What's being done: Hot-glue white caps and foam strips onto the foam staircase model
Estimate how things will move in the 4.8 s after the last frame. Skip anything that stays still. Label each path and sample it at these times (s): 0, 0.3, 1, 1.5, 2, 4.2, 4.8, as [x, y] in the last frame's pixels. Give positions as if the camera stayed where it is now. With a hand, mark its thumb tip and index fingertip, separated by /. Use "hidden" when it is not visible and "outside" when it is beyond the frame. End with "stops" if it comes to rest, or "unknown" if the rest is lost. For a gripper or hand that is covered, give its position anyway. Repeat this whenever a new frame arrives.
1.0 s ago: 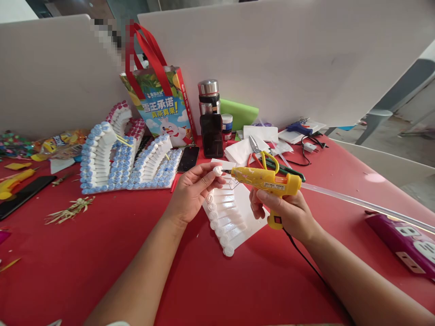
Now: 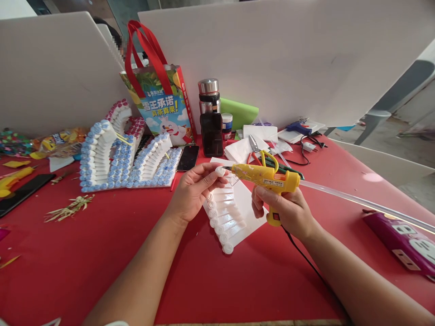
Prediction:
yellow hot glue gun: [271, 180] [270, 182] [271, 182] [271, 182] [271, 182] [323, 194] [318, 197]
white round cap: [220, 171] [218, 170] [218, 170] [219, 170] [218, 169] [225, 175] [234, 184]
left hand: [220, 173]/[222, 167] [218, 172]/[219, 164] [219, 172]/[219, 164] [220, 173]/[222, 166] [218, 171]/[218, 164] [226, 179]/[227, 169] [235, 191]/[238, 184]
right hand: [257, 190]/[262, 209] [257, 191]/[261, 209] [256, 191]/[263, 211] [257, 191]/[264, 210] [256, 192]/[264, 212] [316, 218]/[326, 210] [342, 248]/[344, 225]

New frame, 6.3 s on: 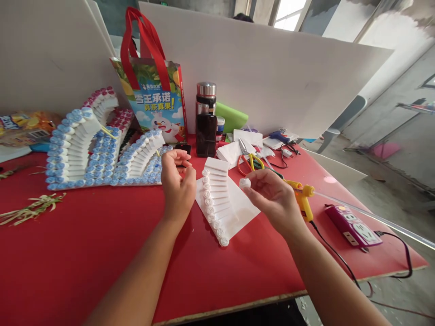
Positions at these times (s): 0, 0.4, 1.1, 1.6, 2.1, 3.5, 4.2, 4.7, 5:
white round cap: [245, 183] [237, 171] [228, 170] [226, 170] [224, 172] hidden [209, 164] [208, 168] [208, 169]
left hand: [193, 168]/[189, 158] [209, 170]/[204, 163] [226, 178]/[222, 174] [223, 177]/[223, 174] [219, 176]/[220, 179] [227, 183]/[222, 188] [206, 170]/[203, 169] [207, 173]/[202, 167] [207, 173]/[202, 167]
right hand: [245, 188]/[247, 184] [238, 173]/[242, 177] [230, 169]/[233, 175] [228, 170]/[229, 175] [225, 170]/[229, 179] [231, 185]/[225, 185] [208, 165]/[208, 163] [207, 168]/[203, 166] [210, 167]/[203, 167]

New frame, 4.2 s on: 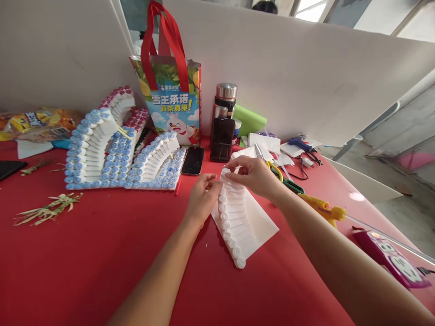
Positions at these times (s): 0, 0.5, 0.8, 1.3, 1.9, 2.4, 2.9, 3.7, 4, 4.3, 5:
white round cap: [226, 172] [223, 175] [223, 176] [223, 177] [222, 177] [223, 176] [224, 177] [224, 179] [225, 184] stops
left hand: [223, 180]/[219, 177] [225, 183]/[218, 175] [225, 183]/[218, 175] [226, 183]/[221, 177] [230, 182]/[227, 181] [229, 183]/[227, 181] [225, 176]/[226, 182] [228, 177]/[226, 183] [225, 173]/[227, 181] [235, 176]/[229, 182] [232, 174]/[226, 179]
right hand: [227, 176]/[225, 172] [225, 178]/[221, 175] [228, 177]/[220, 175] [235, 177]/[221, 170] [229, 177]/[221, 177] [231, 178]/[220, 176] [231, 180]/[226, 175] [227, 177]/[223, 179] [254, 187]/[244, 181] [296, 258]/[285, 258] [361, 266]/[357, 251]

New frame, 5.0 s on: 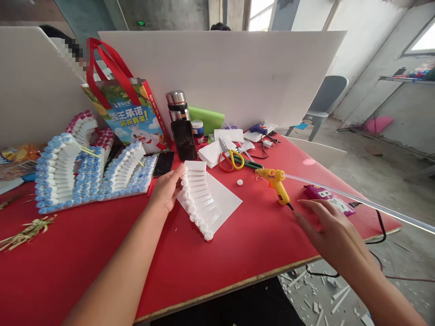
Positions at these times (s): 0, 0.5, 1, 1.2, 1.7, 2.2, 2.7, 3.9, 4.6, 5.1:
yellow hot glue gun: [274, 177] [273, 177] [277, 171] [254, 159] [226, 171] stops
white round cap: [240, 182] [223, 176] [202, 167] [192, 164] [187, 166] [191, 168] [192, 168] [190, 168] stops
left hand: [186, 166]/[186, 173] [242, 186]/[246, 184] [233, 168]/[235, 161] [192, 166]/[193, 156] [186, 169]/[184, 162] [189, 170]/[189, 163] [190, 171]/[191, 164] [189, 170]/[189, 164] [191, 170]/[189, 164] [187, 168]/[186, 162]
right hand: [296, 214]/[298, 204] [266, 187]/[276, 191] [266, 177]/[265, 186] [246, 166]/[241, 174] [217, 181]/[216, 191] [219, 181]/[220, 193] [219, 181]/[222, 194] [218, 181]/[225, 196] stops

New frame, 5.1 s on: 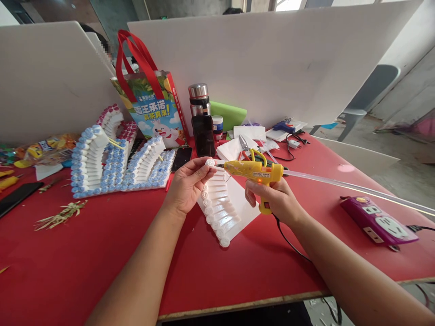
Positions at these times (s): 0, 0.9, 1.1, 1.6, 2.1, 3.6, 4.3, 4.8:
yellow hot glue gun: [258, 172] [299, 180] stops
white round cap: [210, 163] [211, 162] [216, 166] [227, 175] [215, 149] [204, 160] stops
left hand: [210, 166]/[209, 159] [211, 167]/[212, 158] [217, 170]/[215, 163] [232, 180]/[233, 165] [204, 151]/[203, 149] [201, 155]/[202, 155] [205, 158]/[204, 160] [205, 154]/[200, 160]
right hand: [247, 183]/[253, 200] [289, 187]/[302, 200] [292, 197]/[308, 203] [292, 221]/[290, 200] [216, 150]/[219, 143] [210, 159]/[207, 161] [212, 160]/[207, 158] [213, 158]/[209, 157]

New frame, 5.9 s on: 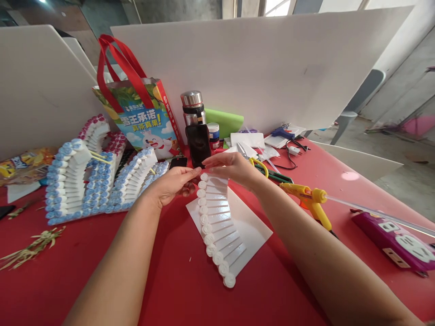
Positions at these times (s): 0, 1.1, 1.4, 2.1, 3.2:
white round cap: [203, 185] [203, 185] [203, 185] [198, 177] [202, 178]
white round cap: [204, 177] [203, 177] [205, 175] [201, 166] [206, 171]
left hand: [208, 171]/[203, 180] [205, 169]/[203, 181] [208, 170]/[206, 182] [208, 181]/[211, 168] [198, 163]/[194, 161]
right hand: [210, 172]/[203, 164] [207, 176]/[202, 174] [221, 165]/[223, 173] [221, 176]/[227, 179] [239, 157]/[244, 166]

